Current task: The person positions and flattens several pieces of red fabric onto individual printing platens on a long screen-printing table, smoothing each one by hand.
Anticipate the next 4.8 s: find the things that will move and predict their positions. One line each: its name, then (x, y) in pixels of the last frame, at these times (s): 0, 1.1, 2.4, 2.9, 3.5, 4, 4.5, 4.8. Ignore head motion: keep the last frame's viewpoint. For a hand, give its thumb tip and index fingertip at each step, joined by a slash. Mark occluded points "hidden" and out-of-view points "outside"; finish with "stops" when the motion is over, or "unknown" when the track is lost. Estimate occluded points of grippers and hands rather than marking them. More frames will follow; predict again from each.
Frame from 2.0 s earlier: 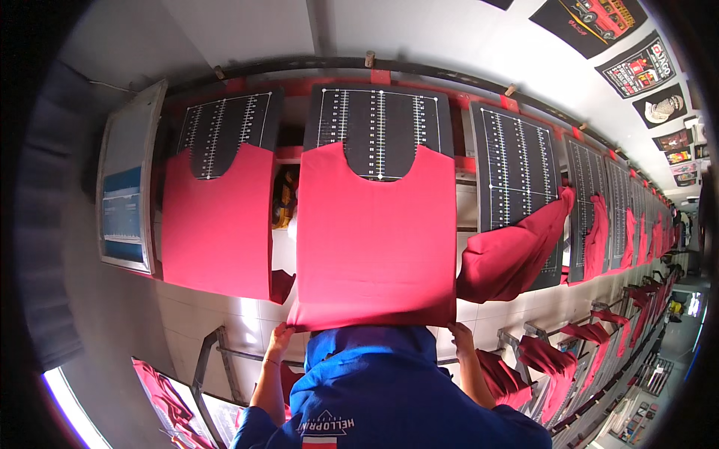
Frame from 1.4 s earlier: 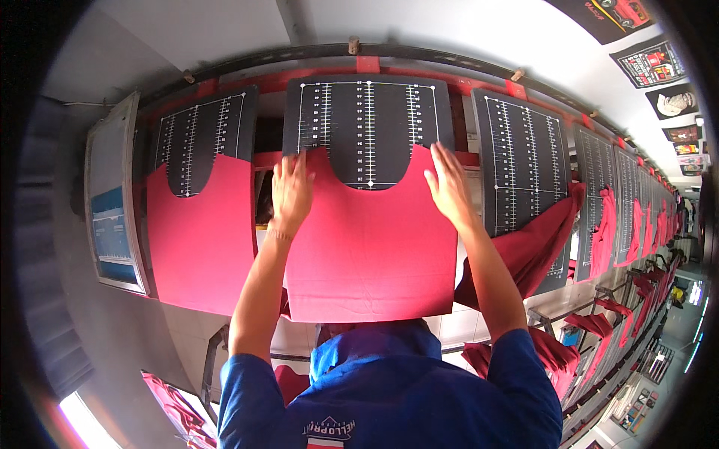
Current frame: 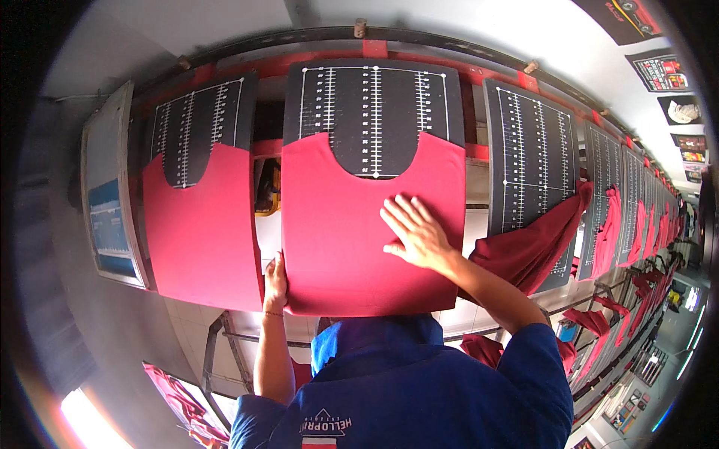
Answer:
red fabric shirt panel: (371, 238) (371, 243) (404, 243) stops
red fabric shirt panel: (528, 249) (528, 249) (550, 268) (649, 312) (626, 194) (653, 290) (609, 221) (680, 231)
left hand: (276, 253)/(290, 257) (344, 291)/(317, 271) (470, 287)/(465, 285) (620, 345)/(630, 298) (667, 121)/(665, 113) (622, 327)/(629, 301) (526, 206)/(525, 204) (659, 277)/(679, 258)
right hand: (385, 247)/(386, 209) (406, 200)/(398, 161) (561, 285)/(545, 281) (666, 288)/(666, 271) (690, 189)/(685, 179) (592, 333)/(601, 309) (686, 168)/(680, 168) (703, 238)/(702, 227)

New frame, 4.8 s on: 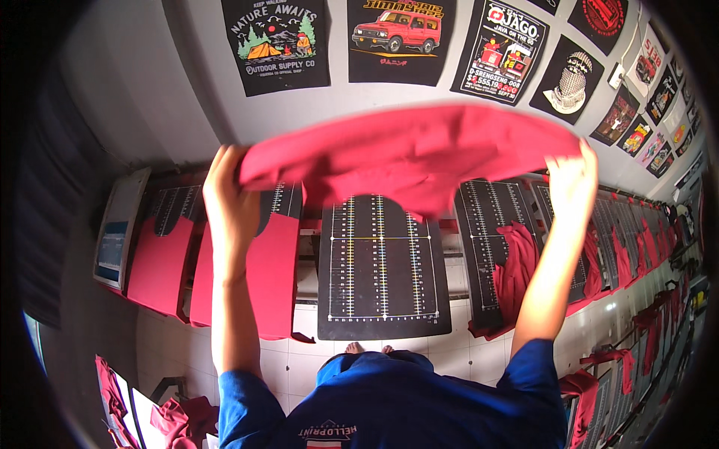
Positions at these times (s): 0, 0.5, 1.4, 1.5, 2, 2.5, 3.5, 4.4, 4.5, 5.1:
red fabric shirt panel: (404, 152) (391, 249) (384, 312) (383, 310) (381, 289) (380, 272) (380, 281) (380, 291) stops
left hand: (254, 177)/(256, 153) (288, 308)/(298, 291) (312, 377)/(312, 382) (309, 368)/(306, 370) (339, 239)/(339, 233) (338, 224)/(330, 224) (339, 244)/(333, 221) (307, 305)/(310, 309) (306, 298)/(310, 296) (285, 301)/(283, 303)
right hand: (584, 147)/(571, 139) (478, 313)/(471, 313) (461, 370)/(458, 374) (461, 366)/(462, 367) (421, 239)/(423, 231) (423, 219)/(426, 218) (410, 240)/(416, 216) (465, 327)/(450, 333) (460, 316)/(442, 324) (462, 304)/(464, 307)

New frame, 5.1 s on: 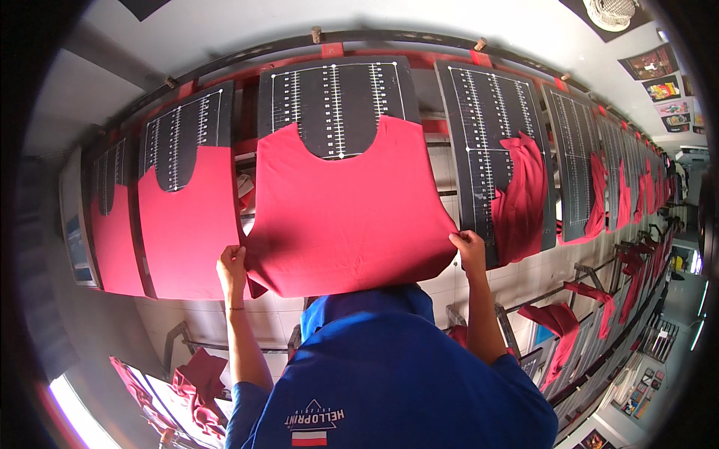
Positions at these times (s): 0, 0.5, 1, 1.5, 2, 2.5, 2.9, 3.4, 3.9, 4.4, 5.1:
red fabric shirt panel: (351, 222) (346, 221) (345, 223) (334, 207) (320, 205) (337, 215) (341, 213) (354, 217) (379, 214) stops
red fabric shirt panel: (520, 202) (520, 202) (520, 202) (520, 202) (520, 202) (520, 202) (520, 202) (520, 202) (520, 202) (549, 200) (500, 196)
left hand: (241, 248)/(240, 250) (244, 247)/(242, 246) (270, 260)/(285, 263) (255, 146)/(257, 148) (249, 149)/(244, 149) (248, 153)/(243, 150) (313, 222)/(289, 202) (323, 206)/(300, 183) (464, 279)/(475, 255) (529, 263)/(520, 252) (486, 275)/(486, 265)
right hand: (452, 235)/(453, 236) (454, 238)/(459, 239) (363, 223)/(358, 188) (324, 268)/(299, 245) (287, 215)/(287, 177) (260, 162)/(266, 127) (348, 241)/(332, 208) (401, 307)/(392, 280) (501, 239)/(506, 237) (606, 224)/(600, 220) (515, 244)/(520, 246)

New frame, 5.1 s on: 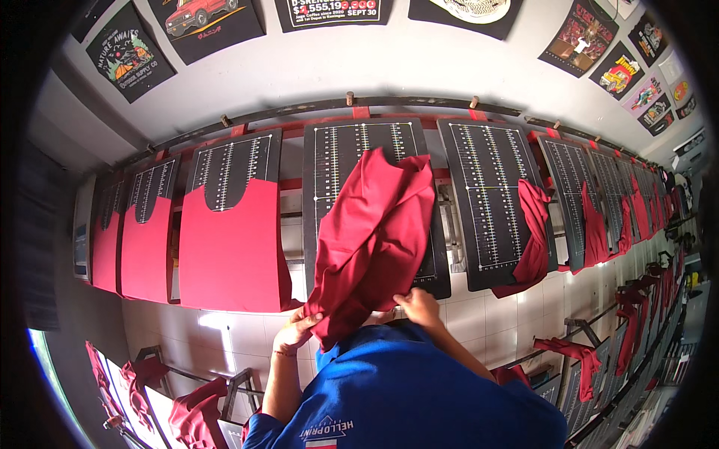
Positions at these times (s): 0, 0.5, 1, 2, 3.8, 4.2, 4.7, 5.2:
red fabric shirt panel: (371, 241) (350, 266) (372, 130) (375, 261) (371, 236) (371, 241) (373, 255) (373, 249)
left hand: (320, 315)/(326, 305) (188, 277)/(204, 246) (169, 84)/(177, 83) (299, 355)/(297, 356) (322, 173)/(316, 175) (319, 174)/(306, 173) (292, 274)/(307, 275) (285, 270)/(287, 269)
right hand: (398, 293)/(411, 296) (463, 277)/(444, 266) (566, 98)/(551, 85) (465, 321)/(462, 320) (411, 165)/(414, 165) (416, 164)/(426, 160) (452, 273)/(439, 274) (455, 257)/(454, 256)

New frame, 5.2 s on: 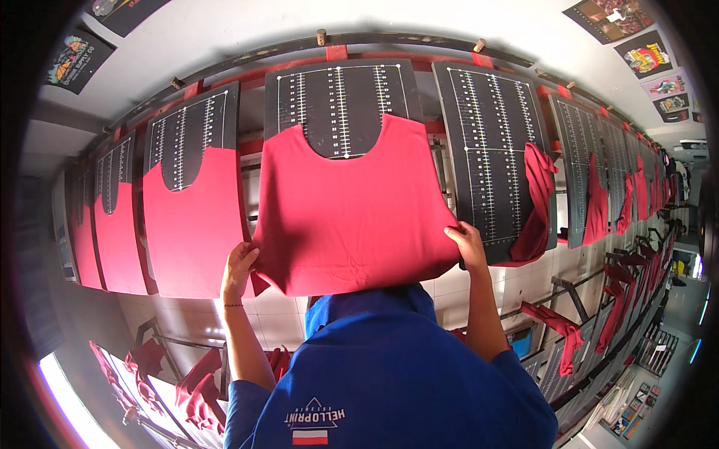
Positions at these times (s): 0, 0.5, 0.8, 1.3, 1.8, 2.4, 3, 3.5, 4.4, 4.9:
red fabric shirt panel: (537, 208) (537, 208) (537, 208) (537, 208) (537, 208) (537, 208) (537, 208) (527, 212) (502, 212) (499, 208)
left hand: (256, 250)/(258, 248) (247, 251)/(246, 252) (259, 247)/(257, 248) (272, 238)/(275, 239) (277, 272)/(278, 267) (312, 286)/(283, 276) (396, 188)/(385, 156) (502, 252)/(502, 238) (441, 219)/(424, 219) (452, 214)/(443, 214)
right hand: (447, 229)/(446, 227) (456, 222)/(459, 222) (454, 223)/(460, 226) (375, 249)/(368, 221) (326, 290)/(303, 269) (348, 278)/(324, 255) (410, 303)/(403, 288) (540, 244)/(542, 244) (553, 226)/(543, 215) (545, 233)/(547, 226)

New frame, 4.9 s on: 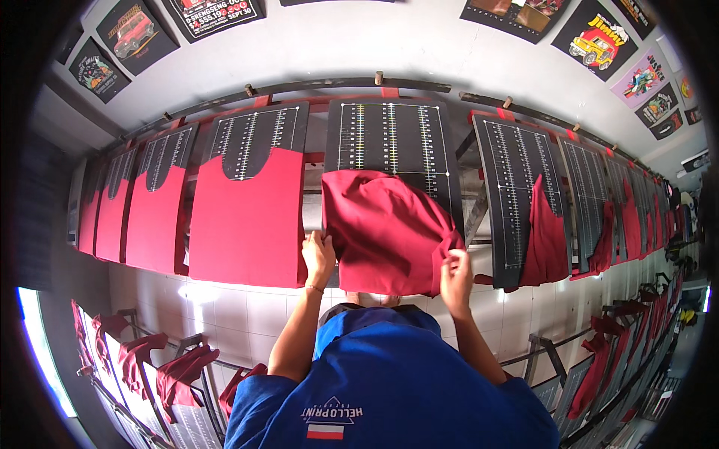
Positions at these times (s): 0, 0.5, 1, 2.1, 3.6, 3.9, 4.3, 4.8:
red fabric shirt panel: (388, 233) (411, 220) (405, 154) (399, 220) (395, 238) (396, 230) stops
left hand: (334, 235)/(326, 234) (425, 230)/(423, 196) (256, 101)/(257, 94) (329, 317)/(322, 298) (356, 174)/(356, 166) (351, 167)/(346, 165) (353, 148)/(346, 150) (347, 150)/(330, 149)
right hand: (442, 263)/(448, 255) (440, 194)/(425, 186) (569, 98)/(559, 97) (478, 281)/(475, 285) (442, 180)/(444, 170) (445, 164)/(448, 163) (442, 151)/(445, 151) (452, 152)/(461, 149)

